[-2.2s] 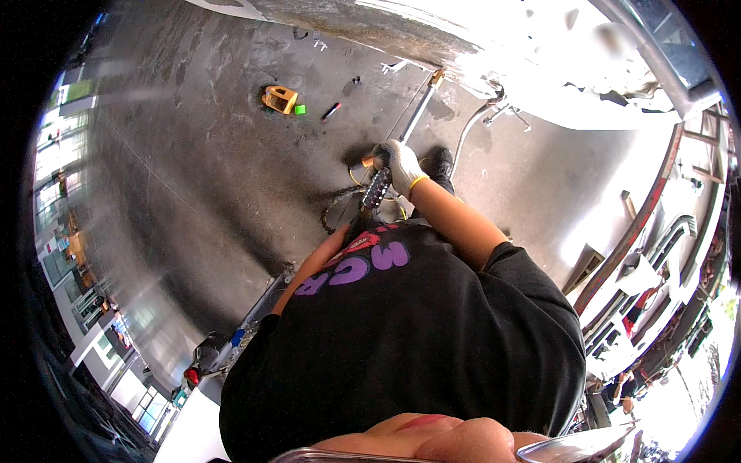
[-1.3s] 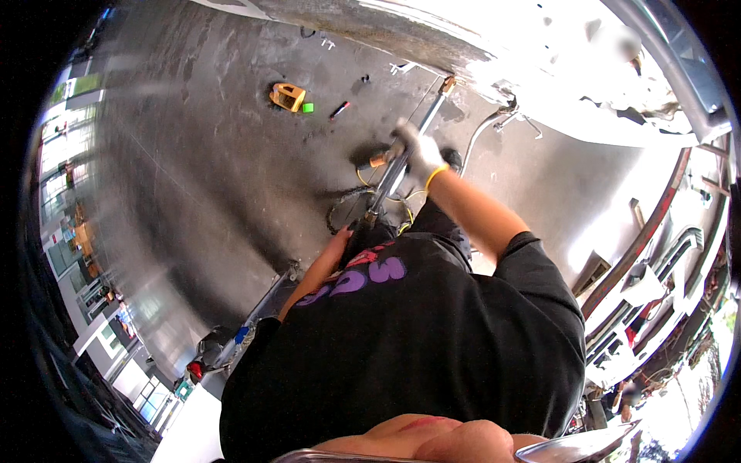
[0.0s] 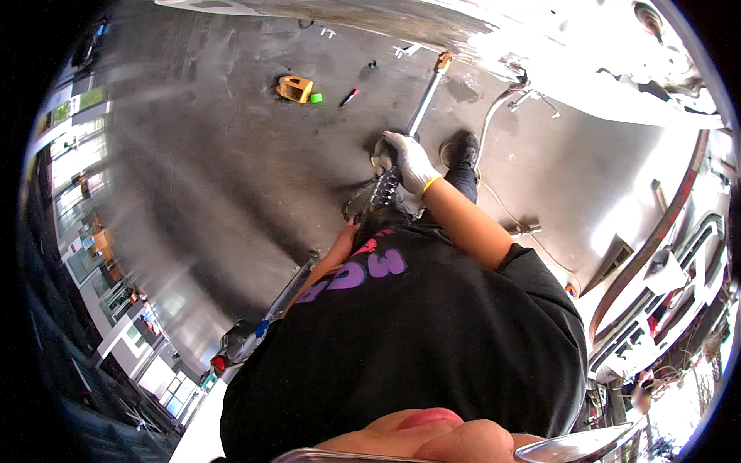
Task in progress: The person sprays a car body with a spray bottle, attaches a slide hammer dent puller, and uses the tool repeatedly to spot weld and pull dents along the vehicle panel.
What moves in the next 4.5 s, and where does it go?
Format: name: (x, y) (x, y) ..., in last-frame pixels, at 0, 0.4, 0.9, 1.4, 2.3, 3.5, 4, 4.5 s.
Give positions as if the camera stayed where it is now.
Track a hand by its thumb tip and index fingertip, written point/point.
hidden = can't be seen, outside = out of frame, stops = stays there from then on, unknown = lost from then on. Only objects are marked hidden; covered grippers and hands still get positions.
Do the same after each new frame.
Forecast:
slide hammer dent puller: (404, 147) (403, 146) (404, 145) (402, 146) (392, 150) (378, 180) (396, 143) (391, 146)
left hand: (358, 224)/(364, 213) (358, 220)/(366, 216) (358, 220)/(369, 222) (365, 223)/(377, 233) (352, 230)/(362, 243) (346, 238)/(355, 251) (357, 226)/(367, 239) (349, 218)/(360, 224)
right hand: (388, 134)/(381, 152) (387, 133)/(380, 150) (388, 133)/(382, 153) (384, 139)/(379, 143) (378, 141)/(374, 159) (354, 182)/(352, 195) (384, 132)/(379, 151) (405, 86)/(397, 105)

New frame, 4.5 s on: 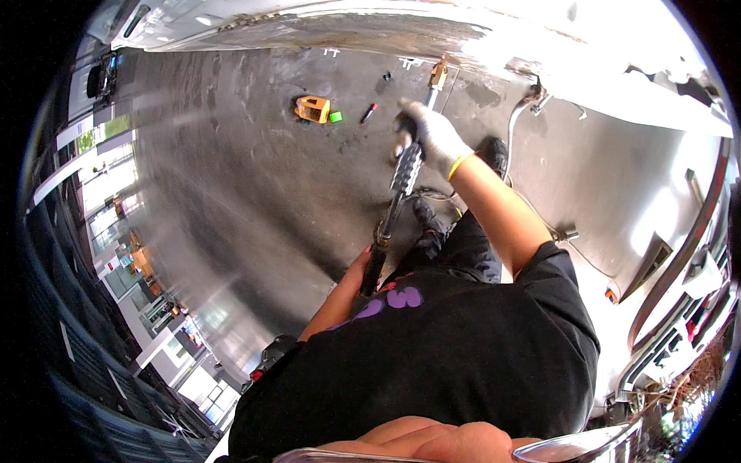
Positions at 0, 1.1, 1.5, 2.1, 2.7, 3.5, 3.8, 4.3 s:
slide hammer dent puller: (405, 171) (415, 172) (413, 170) (407, 169) (415, 182) (433, 170) (431, 167) (428, 163)
left hand: (372, 247)/(384, 251) (402, 215)/(414, 222) (388, 240)/(400, 248) (379, 260)/(380, 270) (390, 266)/(390, 276) (406, 263)/(405, 273) (405, 265)/(405, 273) (396, 252)/(396, 260)
right hand: (406, 107)/(401, 130) (392, 165)/(389, 189) (391, 162)/(388, 185) (410, 113)/(402, 132) (397, 179)/(384, 195) (409, 166)/(401, 185) (408, 165)/(400, 183) (399, 167)/(397, 177)

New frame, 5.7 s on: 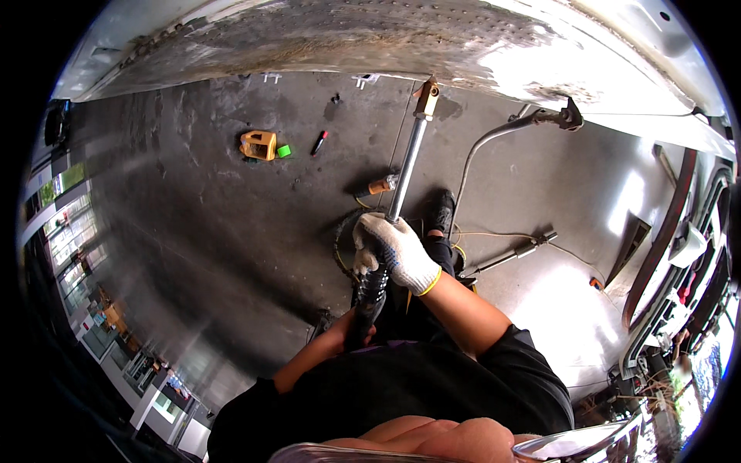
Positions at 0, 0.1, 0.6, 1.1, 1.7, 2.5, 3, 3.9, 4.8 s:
slide hammer dent puller: (396, 208) (396, 208) (388, 220) (392, 233) (386, 221) (396, 241) (385, 218) (376, 284) (391, 219)
left hand: (363, 306)/(371, 320) (361, 307)/(369, 320) (345, 313)/(358, 324) (359, 335)/(366, 327) (364, 346)/(362, 328) (353, 339)/(361, 334) (362, 326)/(375, 326) (347, 332)/(350, 320) (355, 311)/(366, 309)
right hand: (365, 218)/(362, 241) (364, 217)/(361, 239) (402, 150)/(384, 182) (359, 251)/(357, 280) (364, 229)/(362, 265) (362, 271)/(361, 291) (360, 234)/(358, 266) (343, 324)/(342, 333) (366, 245)/(359, 248)

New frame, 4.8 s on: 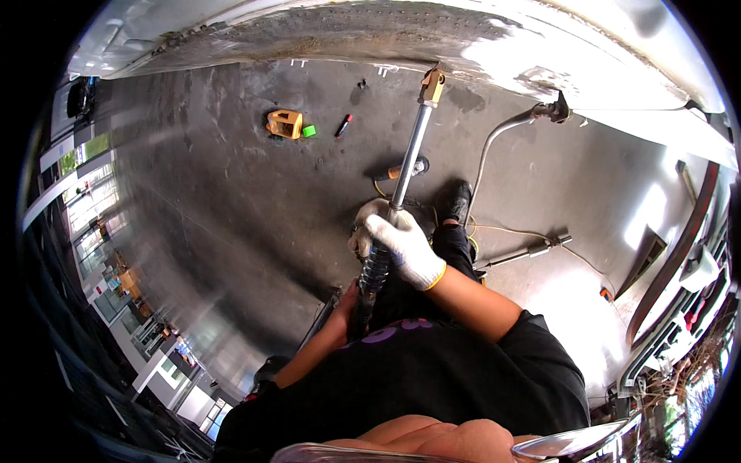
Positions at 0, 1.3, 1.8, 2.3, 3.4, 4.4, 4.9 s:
slide hammer dent puller: (397, 201) (392, 228) (395, 202) (387, 211) (390, 203) (382, 194) (378, 194)
left hand: (358, 286)/(370, 286) (352, 304)/(359, 299) (356, 292)/(368, 296) (354, 285)/(364, 302) (367, 294)/(384, 312) (358, 285)/(357, 302) (354, 292)/(364, 305)
right hand: (366, 221)/(360, 223) (353, 255)/(346, 257) (359, 218)/(347, 223) (380, 143)/(378, 169) (356, 210)/(353, 226) (381, 128)/(376, 148) (346, 200)/(342, 219)

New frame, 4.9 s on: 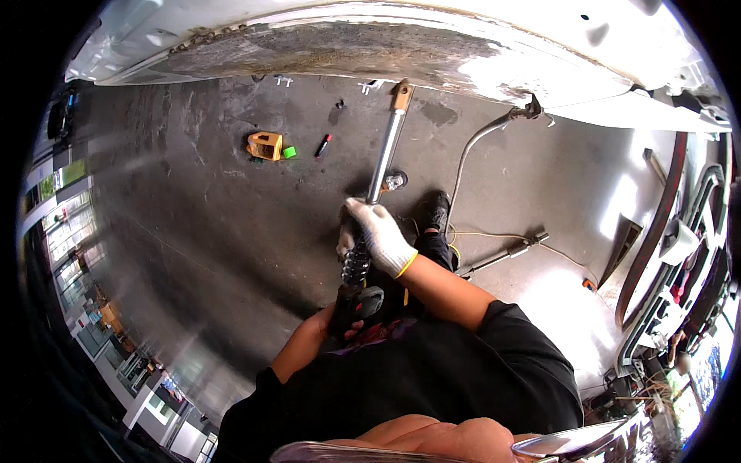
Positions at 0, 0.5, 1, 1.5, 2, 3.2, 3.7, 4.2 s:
slide hammer dent puller: (373, 200) (380, 197) (369, 197) (361, 218) (380, 194) (364, 219) (376, 196) (373, 199)
left hand: (351, 300)/(362, 312) (368, 300)/(374, 318) (343, 292)/(345, 307) (328, 303)/(334, 319) (347, 292)/(349, 303) (328, 300)/(337, 315) (343, 291)/(350, 307) (343, 291)/(344, 304)
right hand: (350, 203)/(346, 222) (357, 195)/(350, 214) (379, 121)/(373, 140) (330, 226)/(328, 242) (353, 188)/(348, 210) (338, 219)/(333, 241) (351, 186)/(345, 211) (376, 124)/(373, 146)

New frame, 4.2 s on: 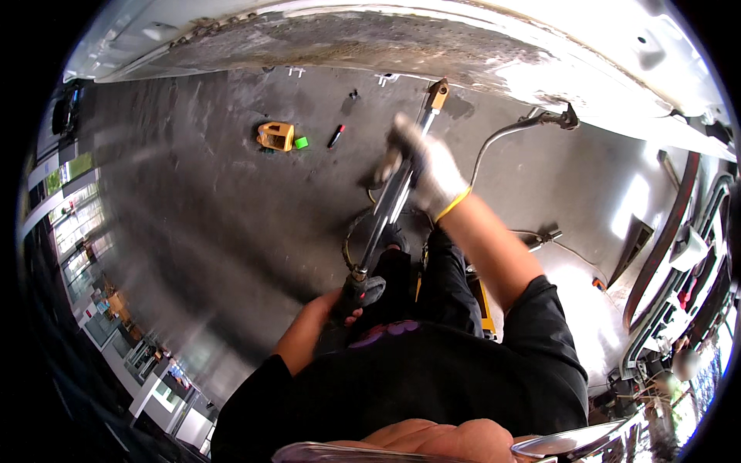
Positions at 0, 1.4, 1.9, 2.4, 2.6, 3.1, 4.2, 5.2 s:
slide hammer dent puller: (391, 199) (409, 201) (407, 204) (408, 214) (420, 205) (435, 202) (418, 248) (436, 201)
left hand: (358, 290)/(358, 303) (373, 294)/(379, 305) (371, 286)/(377, 300) (368, 285)/(381, 305) (388, 296)/(398, 310) (412, 310)/(410, 309) (372, 306)/(378, 317) (391, 288)/(396, 302)
right hand: (398, 122)/(394, 146) (384, 203)/(378, 209) (414, 136)/(409, 144) (383, 226)/(377, 232) (397, 225)/(387, 223) (419, 211)/(412, 230) (388, 249)/(386, 267) (421, 180)/(415, 194)

